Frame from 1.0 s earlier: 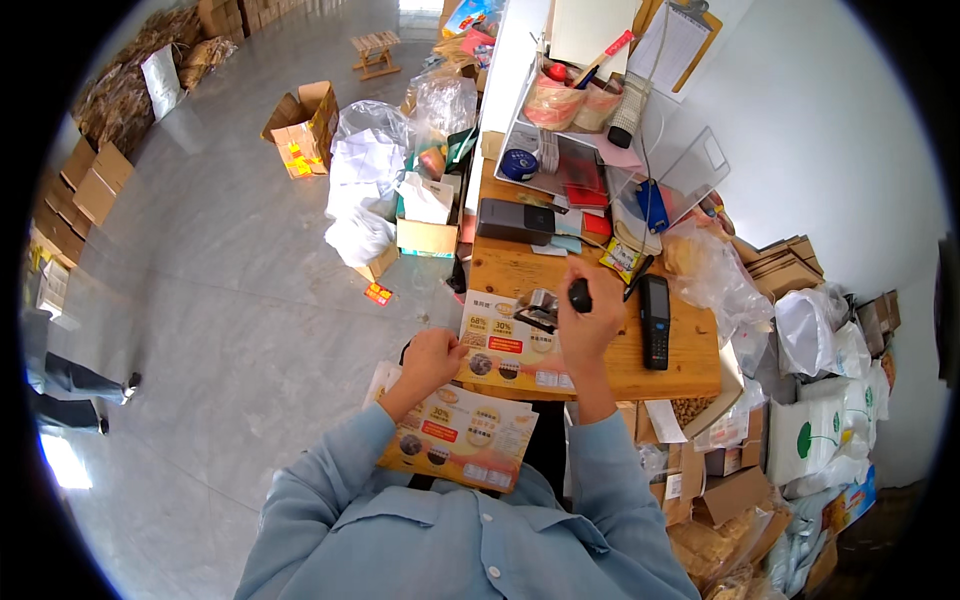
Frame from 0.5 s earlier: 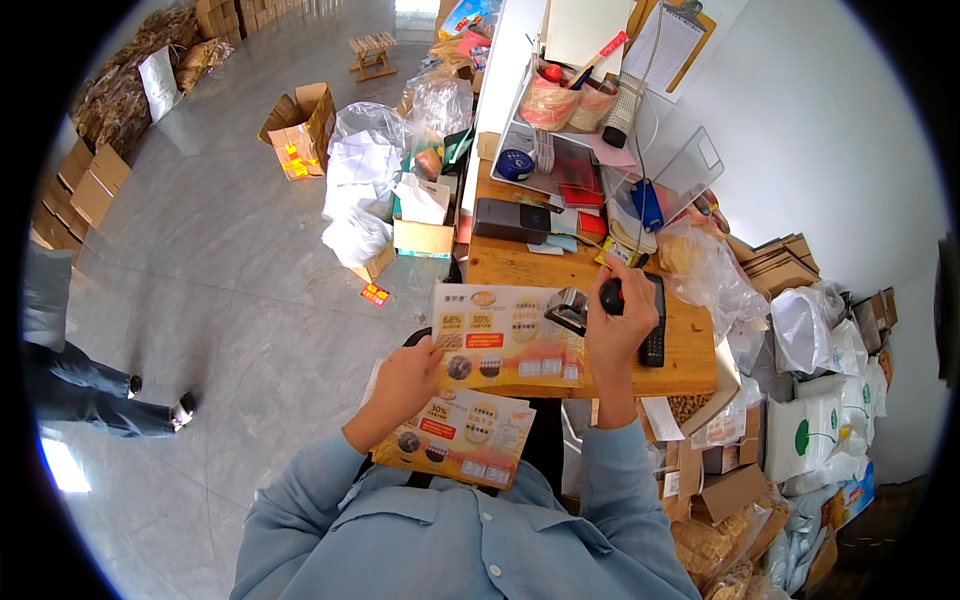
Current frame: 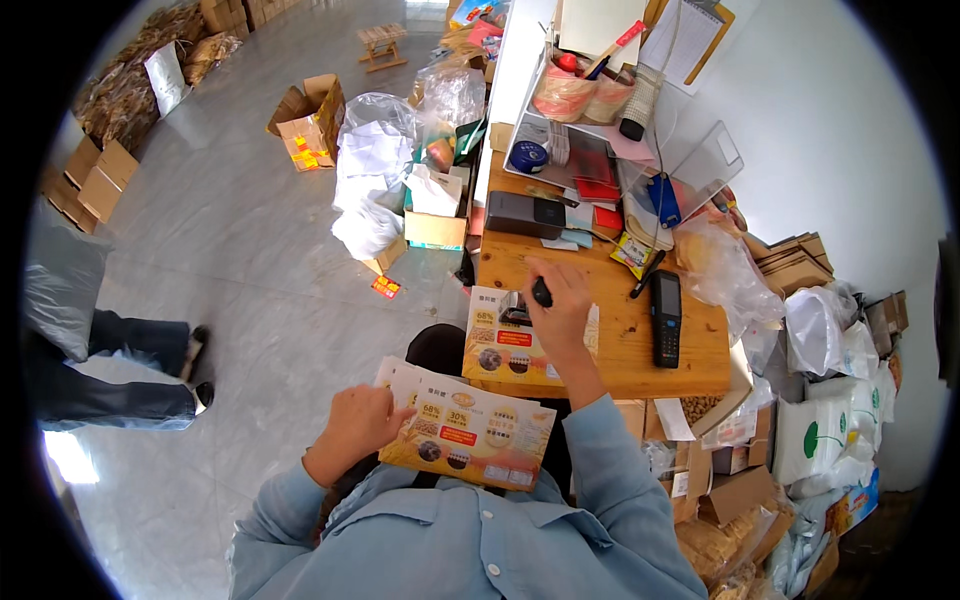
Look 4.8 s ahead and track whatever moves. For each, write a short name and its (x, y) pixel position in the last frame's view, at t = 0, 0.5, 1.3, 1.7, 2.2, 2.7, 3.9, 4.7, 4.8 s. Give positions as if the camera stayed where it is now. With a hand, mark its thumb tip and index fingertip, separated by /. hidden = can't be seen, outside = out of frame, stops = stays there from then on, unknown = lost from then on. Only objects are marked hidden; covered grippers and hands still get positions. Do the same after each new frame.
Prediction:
metal hand stamp with black knob: (525, 306) (550, 300) (584, 313) (536, 303) (555, 309) (591, 351) (550, 304) (584, 312) (571, 310)
yellow printed leaflet: (525, 339) (530, 335) (508, 356) (465, 427) (465, 428) (465, 428) hidden hidden hidden
yellow printed leaflet: hidden hidden hidden (536, 338) (527, 337) (509, 321) (473, 432) hidden hidden
yellow printed leaflet: hidden hidden hidden hidden hidden hidden (537, 339) (488, 390) (478, 414)
left hand: (408, 410)/(388, 413) (471, 342)/(458, 346) (440, 370)/(430, 374) (405, 407)/(386, 405) (470, 339)/(455, 345) (444, 339)/(443, 338) (471, 350)/(454, 351) (425, 404)/(420, 405) (421, 425)/(413, 424)
right hand: (533, 277)/(535, 260) (563, 272)/(568, 254) (598, 283)/(604, 264) (535, 283)/(538, 265) (555, 283)/(560, 267) (595, 320)/(605, 304) (554, 276)/(558, 264) (592, 285)/(599, 269) (579, 281)/(584, 266)

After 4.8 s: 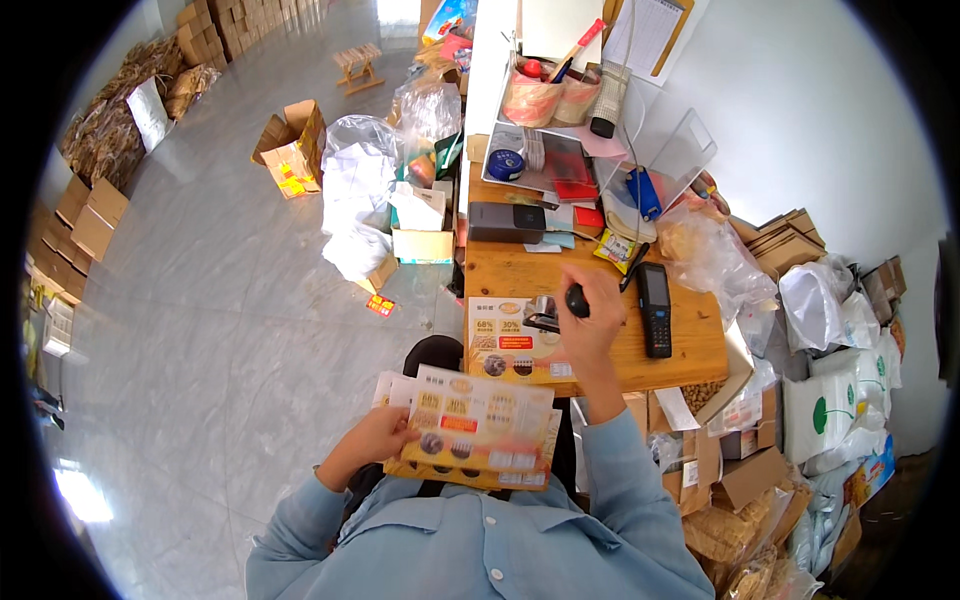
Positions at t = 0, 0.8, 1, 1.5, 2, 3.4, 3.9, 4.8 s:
metal hand stamp with black knob: (555, 310) (579, 302) (594, 319) (620, 321) (708, 324) stops
stack of yellow printed leaflets: (466, 471) (466, 471) (466, 471) (466, 471) (476, 438) (503, 407) (593, 350) (580, 346)
yellow printed leaflet: (477, 420) (472, 442) (472, 442) (472, 442) hidden hidden hidden hidden
yellow printed leaflet: (525, 339) (524, 330) (521, 334) (485, 375) (443, 429) (404, 409) hidden hidden
left hand: (423, 435)/(416, 434) (473, 354)/(457, 364) (468, 352)/(455, 359) (417, 386)/(408, 388) (375, 417)/(362, 396) (295, 393)/(300, 355) (436, 373)/(438, 350) (463, 375)/(453, 327)
right hand: (564, 282)/(566, 267) (593, 275)/(598, 258) (609, 289)/(615, 271) (638, 296)/(644, 283) (731, 301)/(738, 295) (473, 463)/(487, 400) (565, 382)/(575, 353) (551, 377)/(555, 357)

